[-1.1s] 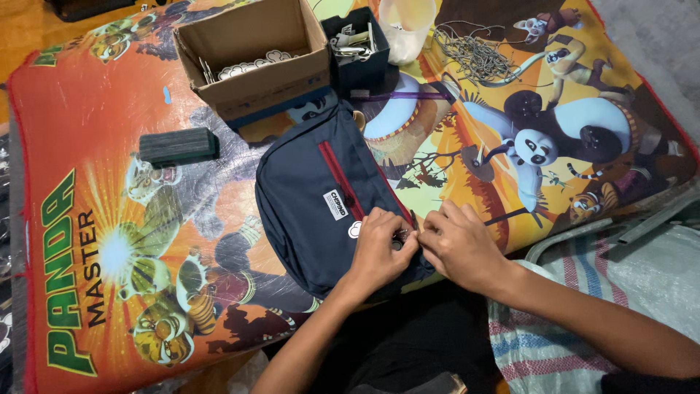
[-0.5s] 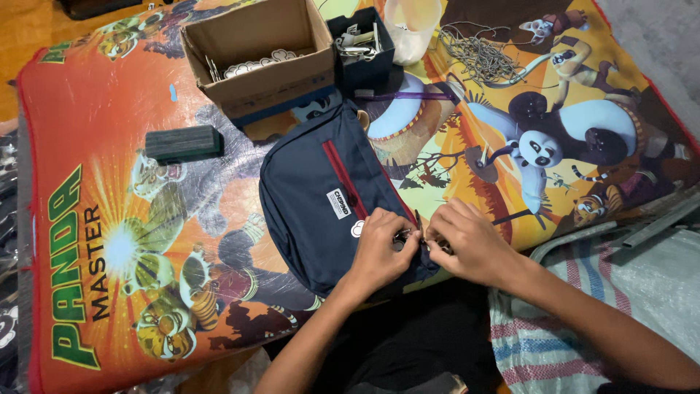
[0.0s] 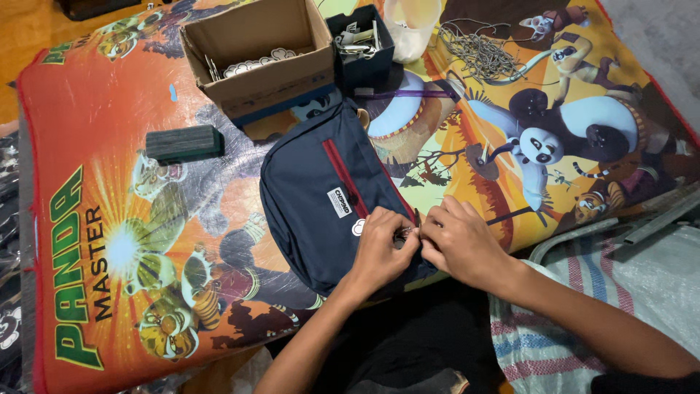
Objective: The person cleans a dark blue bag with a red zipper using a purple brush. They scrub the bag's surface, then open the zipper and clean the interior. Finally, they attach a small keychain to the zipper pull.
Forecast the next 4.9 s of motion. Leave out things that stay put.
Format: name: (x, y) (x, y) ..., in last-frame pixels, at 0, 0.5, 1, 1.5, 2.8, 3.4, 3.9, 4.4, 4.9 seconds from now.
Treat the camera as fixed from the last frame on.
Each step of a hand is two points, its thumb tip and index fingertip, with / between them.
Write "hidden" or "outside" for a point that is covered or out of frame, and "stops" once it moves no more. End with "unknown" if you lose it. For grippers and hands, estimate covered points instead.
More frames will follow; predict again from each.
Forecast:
left hand: (417, 232)/(411, 234) (403, 233)/(419, 224) (412, 229)/(407, 227) (409, 225)/(411, 225) (409, 227)/(404, 226) (407, 232)/(402, 228) (405, 226)/(411, 224) (404, 224)/(404, 226) (402, 228)/(397, 232)
right hand: (422, 236)/(431, 240) (427, 239)/(434, 240) (430, 224)/(433, 228) (418, 222)/(414, 218) (410, 230)/(410, 224) (417, 223)/(414, 229) (413, 221)/(416, 224) (413, 228)/(417, 228) (415, 225)/(424, 227)

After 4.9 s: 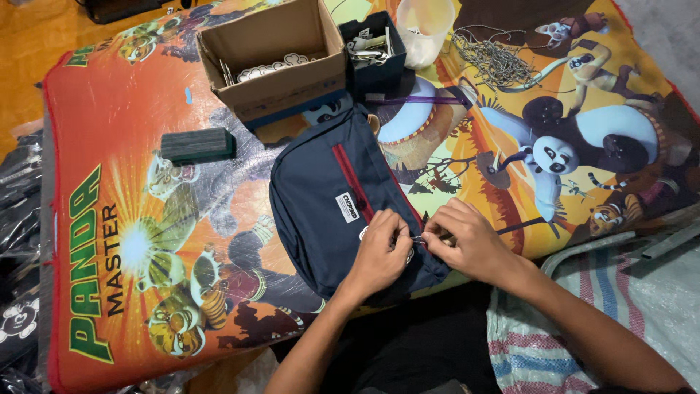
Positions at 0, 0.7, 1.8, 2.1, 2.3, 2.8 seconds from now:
small white keychain with metal chain: (408, 252) (406, 254) (407, 256) (396, 247) (396, 244) (405, 253)

